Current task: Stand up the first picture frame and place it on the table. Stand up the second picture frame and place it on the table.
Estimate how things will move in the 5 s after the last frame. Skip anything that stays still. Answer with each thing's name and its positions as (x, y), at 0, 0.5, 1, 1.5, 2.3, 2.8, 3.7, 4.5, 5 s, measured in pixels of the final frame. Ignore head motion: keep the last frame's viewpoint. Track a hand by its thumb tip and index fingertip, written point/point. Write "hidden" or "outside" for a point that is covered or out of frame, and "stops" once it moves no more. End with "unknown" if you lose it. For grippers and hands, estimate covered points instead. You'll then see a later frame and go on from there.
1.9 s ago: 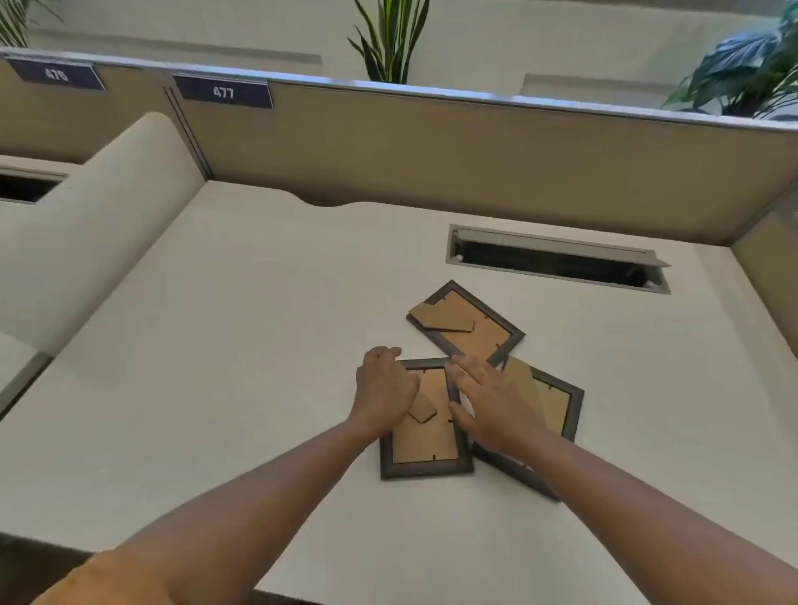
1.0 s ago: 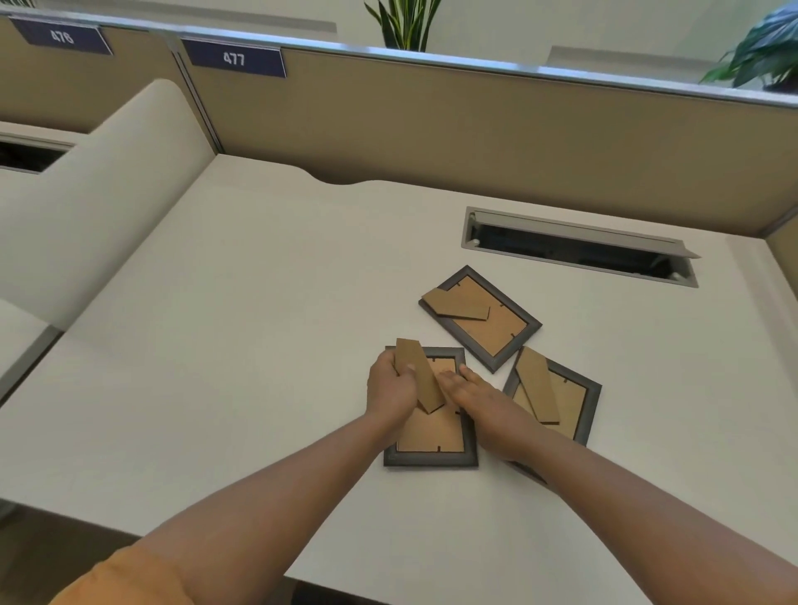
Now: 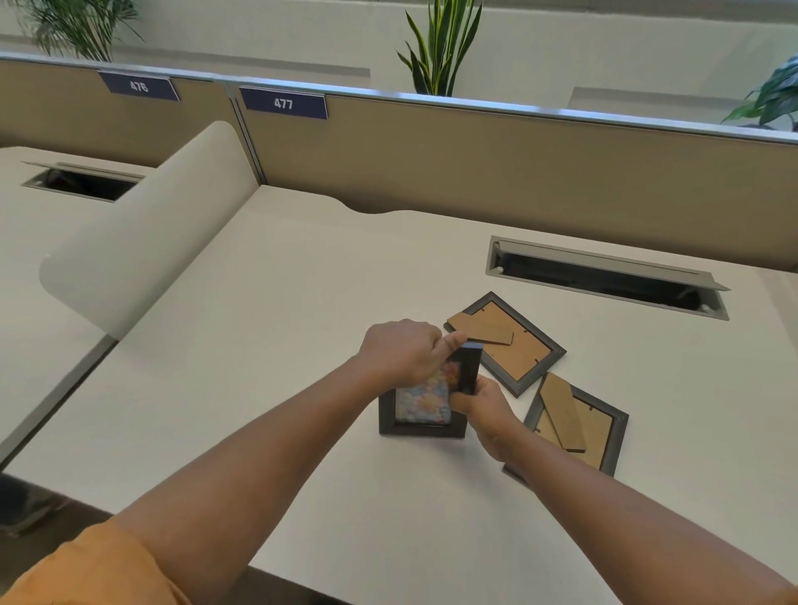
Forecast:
brown picture frame with donuts on green: (571, 434) (571, 434) (571, 434) (571, 446) (565, 438) (540, 416) (514, 394) stops
brown picture frame with birthday card: (506, 342) (506, 342) (506, 342) (506, 342) (506, 342) (506, 342) (506, 342) (507, 328) (596, 277)
left hand: (462, 330)/(422, 359) (438, 328)/(402, 354) (538, 387)/(539, 378) (551, 416)/(553, 414) (557, 397)/(552, 393) (576, 350)/(536, 364) (527, 302)/(505, 311) (481, 301)/(482, 299) (579, 290)/(591, 288)
right hand: (446, 404)/(440, 381) (430, 403)/(424, 380) (526, 399)/(525, 383) (575, 443)/(587, 437) (583, 470)/(585, 419) (556, 438)/(539, 403) (571, 422)/(536, 383) (547, 363)/(558, 356) (591, 284)/(561, 292)

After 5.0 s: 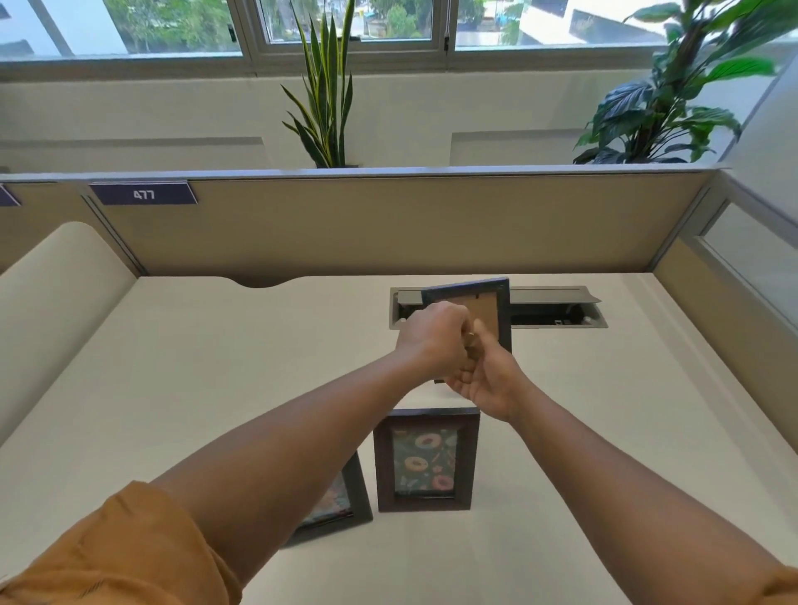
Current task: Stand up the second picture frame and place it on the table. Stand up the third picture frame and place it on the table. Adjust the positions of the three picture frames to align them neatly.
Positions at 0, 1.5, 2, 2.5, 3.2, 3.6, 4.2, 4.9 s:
black picture frame with colorful flowers: (324, 498) (324, 498) (324, 498) (324, 498) (324, 498) (324, 498) (298, 511) (223, 471)
brown picture frame with birthday card: (471, 327) (570, 426) (556, 461) (549, 474) (552, 477) (550, 481) (543, 474) (543, 474)
left hand: (457, 344)/(467, 341) (542, 339)/(548, 352) (544, 402)/(543, 403) (540, 415)/(537, 413) (537, 422)/(523, 425) (521, 424)/(513, 400) (309, 462)/(317, 448) (240, 416)/(250, 407)
right hand: (472, 332)/(450, 343) (602, 411)/(560, 413) (590, 426)/(556, 427) (584, 439)/(549, 437) (633, 423)/(603, 430) (559, 399)/(555, 392) (339, 435)/(338, 392) (276, 457)/(277, 421)

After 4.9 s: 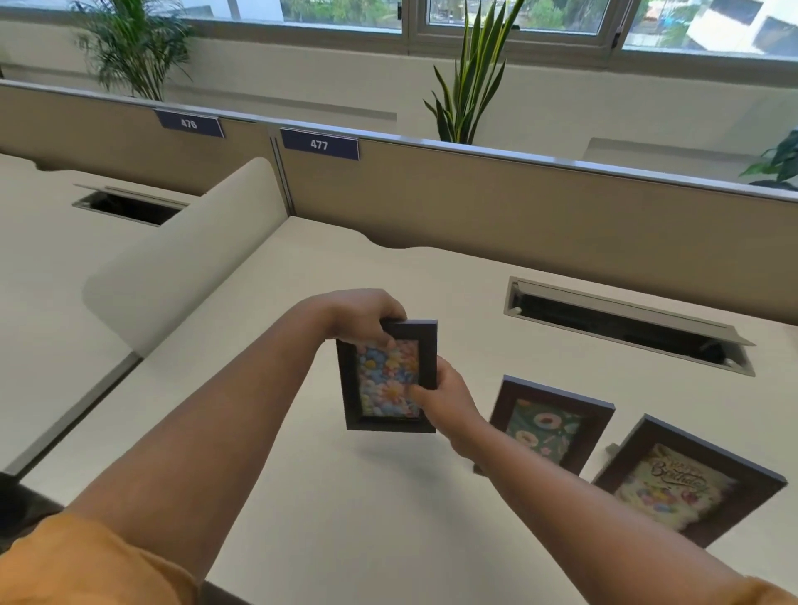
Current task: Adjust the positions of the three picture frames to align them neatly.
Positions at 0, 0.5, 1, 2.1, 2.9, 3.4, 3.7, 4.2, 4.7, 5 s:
black picture frame with colorful flowers: (388, 377) (385, 319) (335, 278) (321, 272) stops
brown picture frame with donuts on green: (542, 433) (542, 433) (542, 433) (542, 433) (542, 433) (540, 444) (515, 401) (460, 339) (415, 278) (397, 264)
left hand: (393, 342)/(402, 337) (327, 257)/(346, 303) (298, 260)/(325, 270) (274, 281)/(291, 289) (514, 356)/(517, 369) (547, 394)/(531, 391) (517, 346)/(505, 349) (455, 283)/(445, 292) (384, 237)/(393, 242) (367, 232)/(380, 232)
right hand: (406, 388)/(411, 359) (397, 333)/(396, 315) (350, 289)/(345, 274) (349, 287)/(349, 270) (527, 351)/(517, 358) (560, 361)/(547, 373) (570, 342)/(556, 352) (480, 352)/(472, 339) (429, 292)/(426, 282) (410, 282)/(406, 273)

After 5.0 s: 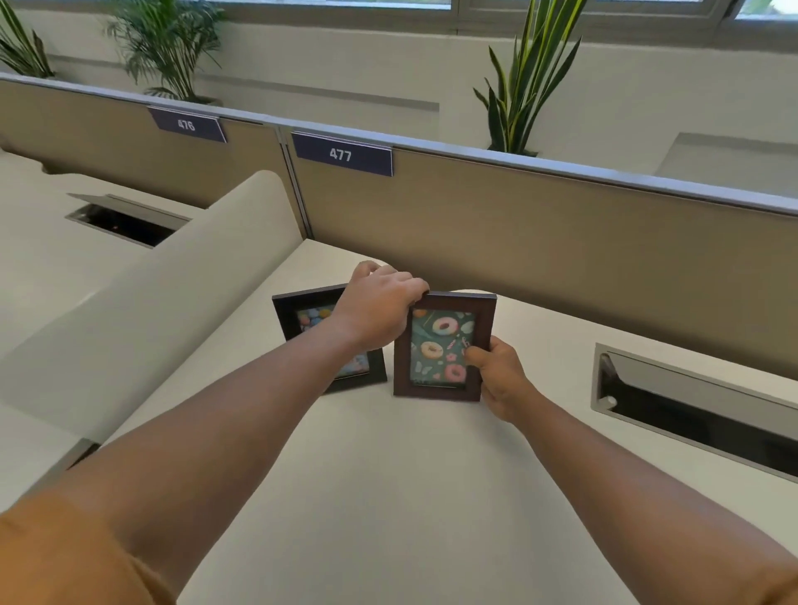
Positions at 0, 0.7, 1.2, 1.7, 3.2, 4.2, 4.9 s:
brown picture frame with donuts on green: (441, 347) (433, 330) stops
brown picture frame with birthday card: hidden hidden hidden hidden outside (611, 434) (542, 339)
left hand: (399, 294)/(419, 292) (388, 286)/(408, 270) (389, 287)/(408, 266) (389, 294)/(408, 266) outside (543, 357)/(573, 335) (482, 287)/(518, 270)
right hand: (457, 358)/(452, 342) (450, 338)/(446, 325) (449, 336)/(446, 322) (448, 345)/(451, 322) outside (603, 417)/(597, 397) (548, 341)/(547, 329)

